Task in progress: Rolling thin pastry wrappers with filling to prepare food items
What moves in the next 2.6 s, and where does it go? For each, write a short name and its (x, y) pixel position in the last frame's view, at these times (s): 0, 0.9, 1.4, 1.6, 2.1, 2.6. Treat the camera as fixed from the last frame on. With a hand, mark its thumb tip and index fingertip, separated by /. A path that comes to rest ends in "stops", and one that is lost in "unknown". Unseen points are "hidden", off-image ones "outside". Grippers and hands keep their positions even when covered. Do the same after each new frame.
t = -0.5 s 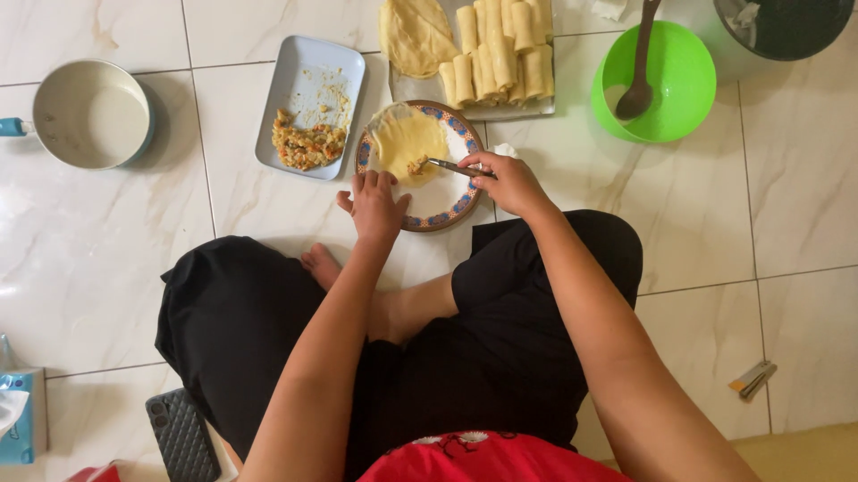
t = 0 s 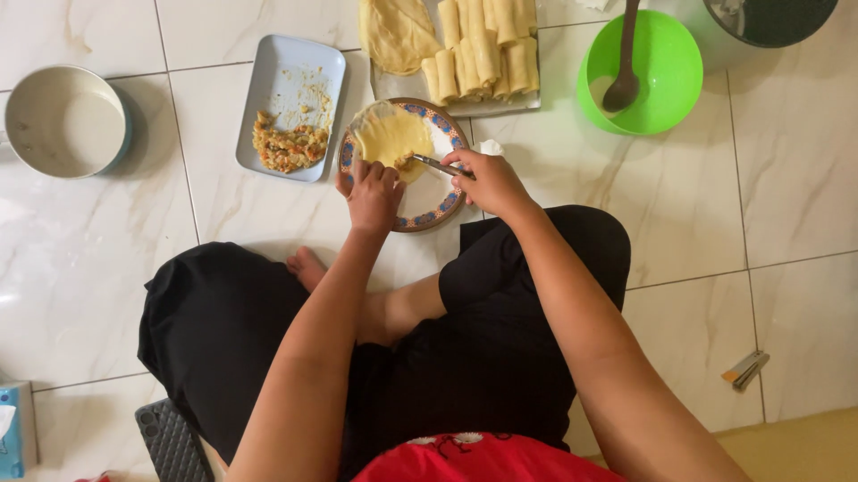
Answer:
left hand: (402, 186)/(395, 180) (402, 163)/(396, 169) (400, 170)/(393, 174) (398, 179)/(394, 180) (400, 177)/(391, 166) (402, 185)/(396, 171)
right hand: (455, 182)/(444, 166) (454, 205)/(455, 186) (463, 197)/(460, 186) (467, 192)/(464, 183) (473, 184)/(470, 179) (470, 183)/(468, 175)

